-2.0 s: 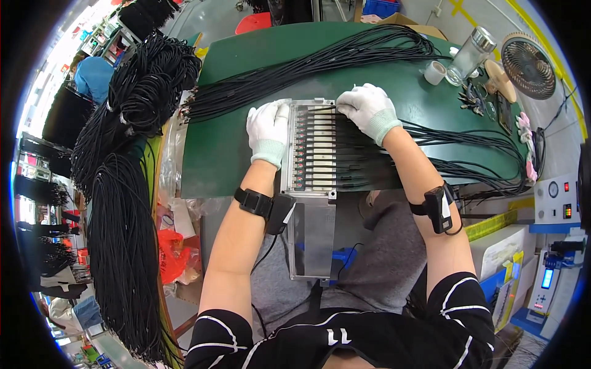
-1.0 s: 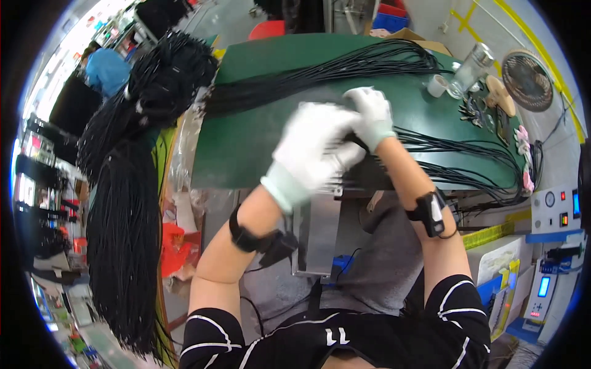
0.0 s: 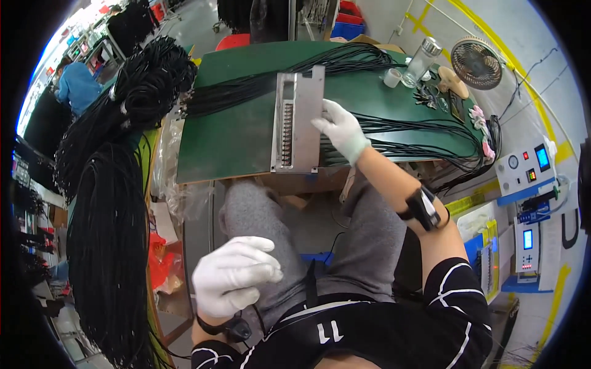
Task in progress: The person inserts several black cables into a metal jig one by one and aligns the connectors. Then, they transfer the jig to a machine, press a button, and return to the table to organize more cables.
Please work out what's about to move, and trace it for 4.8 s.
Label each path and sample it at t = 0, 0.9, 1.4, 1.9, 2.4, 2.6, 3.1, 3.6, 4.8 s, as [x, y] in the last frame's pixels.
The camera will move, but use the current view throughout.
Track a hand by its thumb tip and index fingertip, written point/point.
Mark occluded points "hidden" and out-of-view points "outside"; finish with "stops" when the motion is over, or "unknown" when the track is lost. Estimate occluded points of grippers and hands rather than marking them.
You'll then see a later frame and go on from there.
metal jig with hinged lid: [297, 122] [311, 135] [311, 135] [290, 124] [340, 119] [498, 126] [512, 294] [477, 265] [479, 267]
metal jig with hinged lid: hidden [478, 270] [470, 234] [307, 159] [314, 163] [307, 148] [305, 121] [286, 119] [282, 118]
bunch of black cables: [411, 138] [411, 138] [411, 138] [411, 138] [436, 137] [455, 167] [460, 301] [436, 291] [431, 286]
bunch of black cables: hidden [431, 290] [453, 266] [357, 209] [362, 218] [361, 214] [351, 198] [342, 199] [341, 202]
left hand: [265, 300]/[273, 276] [353, 235]/[361, 226] [369, 229]/[373, 201] [293, 180]/[299, 166] [286, 182]/[291, 151] [278, 160]/[288, 130] [276, 121]/[282, 115] [265, 121]/[270, 116] [255, 131]/[263, 114]
right hand: [311, 126]/[309, 110] [490, 286]/[484, 292] [505, 235]/[500, 230] [291, 106]/[299, 97] [347, 103]/[360, 88] [545, 153]/[551, 135] [516, 307]/[508, 305] [491, 278]/[488, 281] [445, 324]/[463, 319]

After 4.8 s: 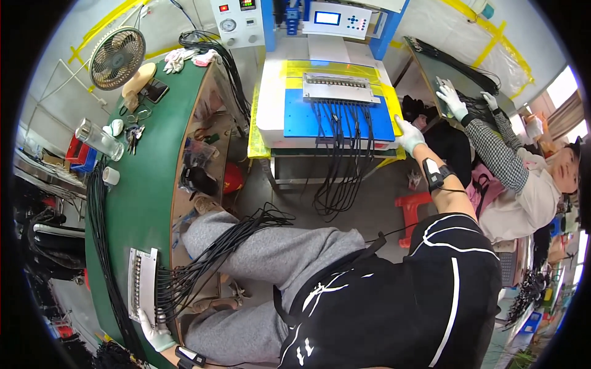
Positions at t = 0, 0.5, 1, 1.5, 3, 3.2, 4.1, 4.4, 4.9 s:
metal jig with hinged lid: [145, 286] [149, 284] [153, 266] [142, 302] [152, 277] [148, 281] [148, 281] [151, 277] [151, 285]
bunch of black cables: [220, 251] [196, 267] [194, 250] [181, 296] [174, 281] [175, 315] [113, 285] hidden hidden
left hand: [153, 316]/[140, 306] [165, 303]/[140, 312] [168, 291]/[144, 304] [139, 351]/[127, 347] [180, 309]/[148, 304] [170, 323]/[164, 297] [134, 357]/[139, 352] [130, 344]/[117, 331] [180, 358]/[167, 342]
right hand: [394, 142]/[397, 117] [215, 127]/[214, 129] [150, 230]/[158, 224] [146, 273]/[150, 272] [196, 287]/[202, 291] [202, 314]/[206, 312] [101, 218]/[88, 218] [140, 257]/[122, 257] [147, 259]/[133, 259]

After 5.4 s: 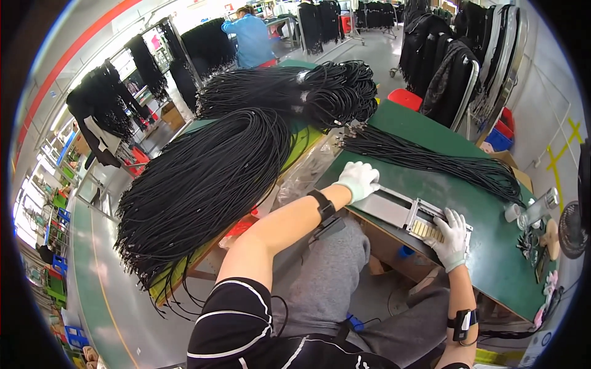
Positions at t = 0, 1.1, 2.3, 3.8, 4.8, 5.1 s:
metal jig with hinged lid: [434, 226] [428, 204] stops
bunch of black cables: hidden [239, 116] [247, 118] [188, 99] [217, 170] [215, 167]
left hand: [376, 186]/[373, 181] [241, 111]/[244, 115] [254, 125]/[245, 123] [200, 100]/[202, 105] [172, 166]/[177, 157] [118, 160]/[121, 148]
right hand: [428, 238]/[439, 218] [435, 220]/[441, 203] [440, 217]/[442, 204] [407, 167]/[400, 162] [244, 137]/[247, 140] [396, 116]/[378, 123]

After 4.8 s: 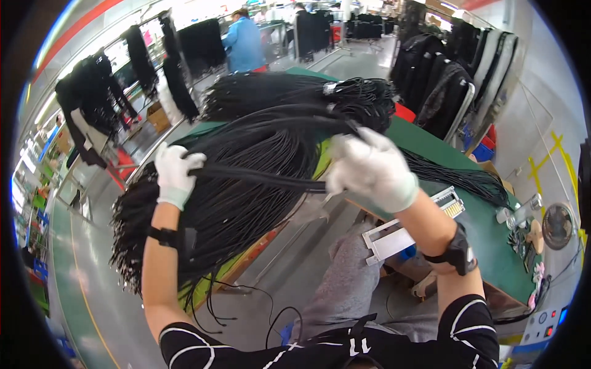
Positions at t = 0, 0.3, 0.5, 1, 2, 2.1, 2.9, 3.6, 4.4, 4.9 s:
bunch of black cables: [268, 175] [268, 172] [308, 201] [457, 259] [486, 260] [486, 261] [488, 265] [487, 257] [482, 244] [482, 253]
left hand: [191, 166]/[198, 157] [121, 154]/[126, 140] [147, 155]/[154, 141] [413, 203]/[417, 202] [394, 225]/[399, 204] [393, 228]/[398, 207] [398, 243]/[403, 210] [423, 220]/[422, 214] [434, 235]/[428, 232] [425, 227]/[418, 228]
right hand: [346, 146]/[335, 149] [437, 139]/[425, 144] [449, 171]/[437, 172] [525, 266]/[526, 262] [457, 240]/[459, 231] [457, 239]/[460, 230] [439, 239]/[440, 230] [448, 233]/[451, 228] [433, 245]/[436, 237] [443, 240]/[448, 236]

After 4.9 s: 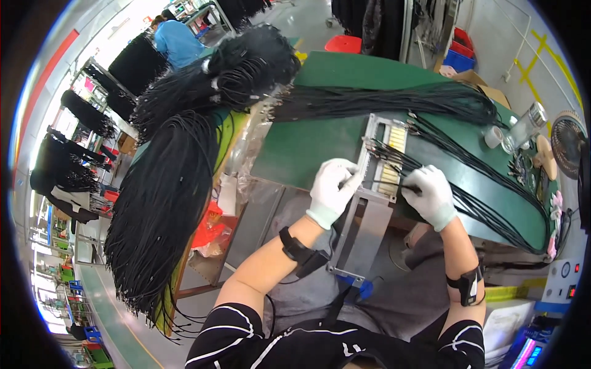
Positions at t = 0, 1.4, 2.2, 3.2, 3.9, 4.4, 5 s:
left hand: [359, 180]/[350, 185] [365, 180]/[359, 171] [350, 164]/[351, 161] [367, 172]/[363, 166] [354, 164]/[348, 165] [357, 164]/[355, 162] [370, 175]/[367, 166]
right hand: [397, 190]/[401, 184] [399, 180]/[403, 172] [400, 178]/[400, 173] [408, 165]/[413, 160] [394, 180]/[395, 174] [397, 180]/[399, 175] [409, 163]/[413, 159]

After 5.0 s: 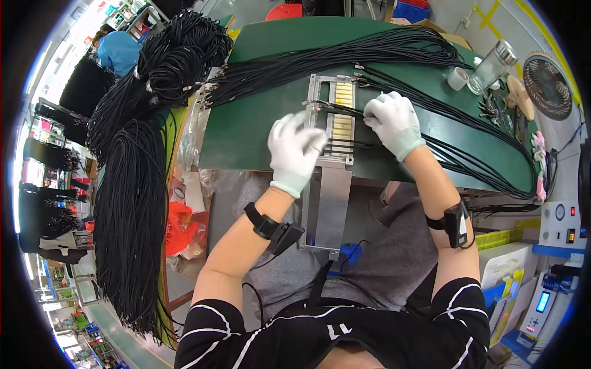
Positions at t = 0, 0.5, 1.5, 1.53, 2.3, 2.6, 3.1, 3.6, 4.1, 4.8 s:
left hand: [326, 141]/[320, 132] [323, 137]/[320, 135] [334, 144]/[334, 130] [335, 144]/[335, 130] [323, 125]/[315, 126] [306, 124]/[300, 124] [305, 122]/[303, 121] [339, 141]/[336, 125] [303, 111]/[295, 113] [310, 119]/[305, 118]
right hand: [368, 121]/[372, 115] [331, 145]/[328, 131] [357, 137]/[357, 131] [358, 133]/[359, 127] [347, 131]/[347, 121] [352, 129]/[351, 120] [358, 123]/[361, 122] [359, 116]/[362, 110] [368, 113]/[371, 109] [355, 126]/[356, 121]

